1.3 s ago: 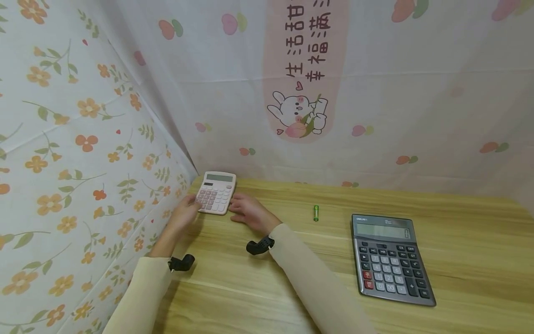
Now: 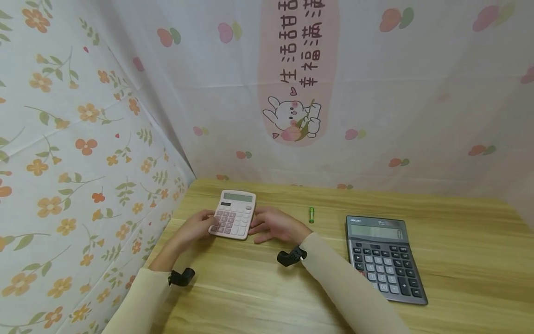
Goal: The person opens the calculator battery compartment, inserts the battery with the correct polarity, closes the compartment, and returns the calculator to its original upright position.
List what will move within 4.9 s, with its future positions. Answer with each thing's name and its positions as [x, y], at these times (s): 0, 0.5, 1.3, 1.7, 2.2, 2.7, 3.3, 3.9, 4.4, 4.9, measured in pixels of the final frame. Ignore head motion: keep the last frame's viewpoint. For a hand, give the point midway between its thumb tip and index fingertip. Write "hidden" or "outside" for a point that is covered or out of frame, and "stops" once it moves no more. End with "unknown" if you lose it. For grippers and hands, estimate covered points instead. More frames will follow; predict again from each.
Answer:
small pink calculator: [233, 214] [248, 225] [271, 238] [280, 246] [289, 251] [292, 253] [292, 253] [292, 253] [292, 250] [291, 249]
left hand: [219, 218] [234, 228] [255, 245] [264, 251] [274, 253] [277, 254] [278, 253] [279, 259] [279, 255] [274, 253]
right hand: [252, 220] [269, 223] [295, 232] [303, 240] [313, 245] [315, 245] [315, 231] stops

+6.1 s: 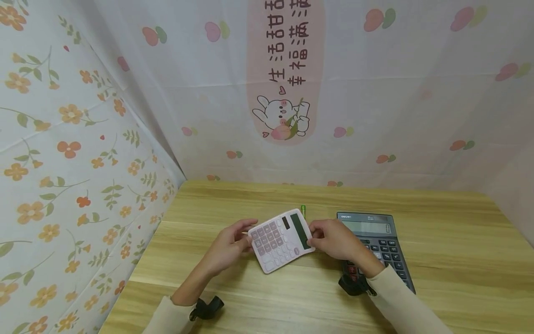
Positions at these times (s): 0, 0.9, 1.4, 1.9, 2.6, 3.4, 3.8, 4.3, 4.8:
left hand: [256, 231] [256, 242] [258, 241] [257, 237] [260, 236] [263, 242] [260, 245] stops
right hand: [311, 243] [310, 238] [310, 235] [308, 231] [308, 229] [305, 237] [300, 241] [298, 249] [296, 249]

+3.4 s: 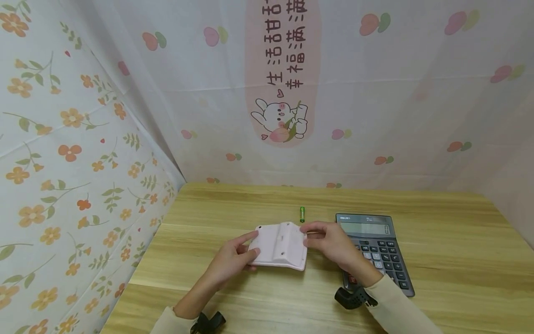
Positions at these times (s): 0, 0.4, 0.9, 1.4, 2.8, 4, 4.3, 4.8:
left hand: [262, 243] [259, 246] [259, 250] [260, 250] [259, 250] [273, 249] [279, 252] [280, 253]
right hand: [304, 238] [299, 243] [297, 250] [295, 251] [295, 252] [292, 244] [287, 245] [286, 245]

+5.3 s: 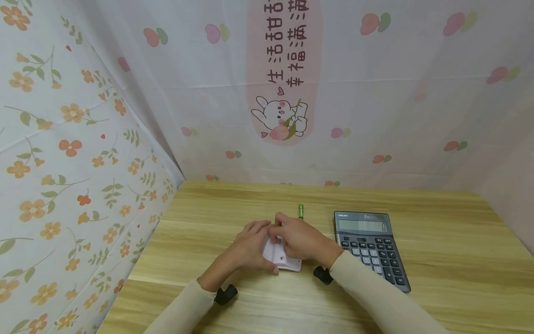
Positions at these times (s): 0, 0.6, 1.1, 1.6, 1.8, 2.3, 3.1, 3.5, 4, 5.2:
pink battery cover: [282, 245] [283, 243] [284, 242] [285, 242] [287, 240] [290, 241] [310, 247] [319, 251] stops
right hand: [285, 242] [284, 244] [283, 247] [283, 246] [282, 243] [288, 244] [309, 254] [319, 257] [323, 260] [316, 254]

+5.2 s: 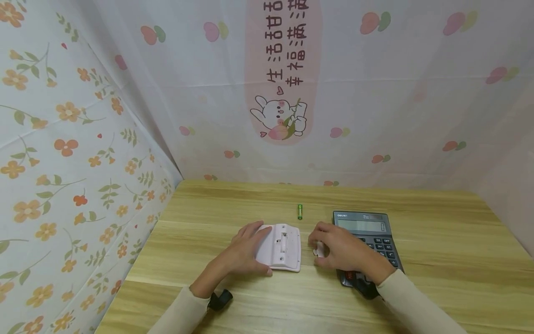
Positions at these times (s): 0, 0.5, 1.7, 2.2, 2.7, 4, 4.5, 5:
right hand: [315, 254] [312, 234] [302, 207] [299, 212] [302, 213] stops

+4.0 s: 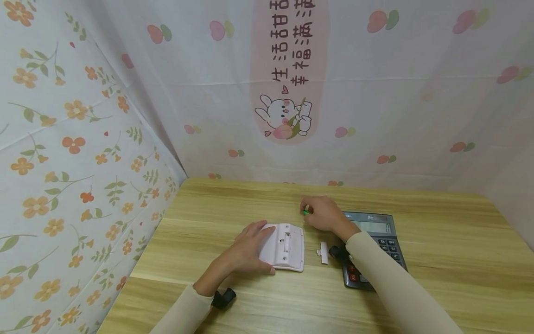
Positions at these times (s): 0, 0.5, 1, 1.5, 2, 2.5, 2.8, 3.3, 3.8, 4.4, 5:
green battery: [307, 212] [306, 214] [306, 217] [304, 220] [292, 233] [290, 238] [288, 238] [288, 238] [288, 239] stops
right hand: [307, 215] [307, 216] [308, 217] [305, 220] [295, 233] [290, 239] [287, 234] [288, 232] [290, 233] stops

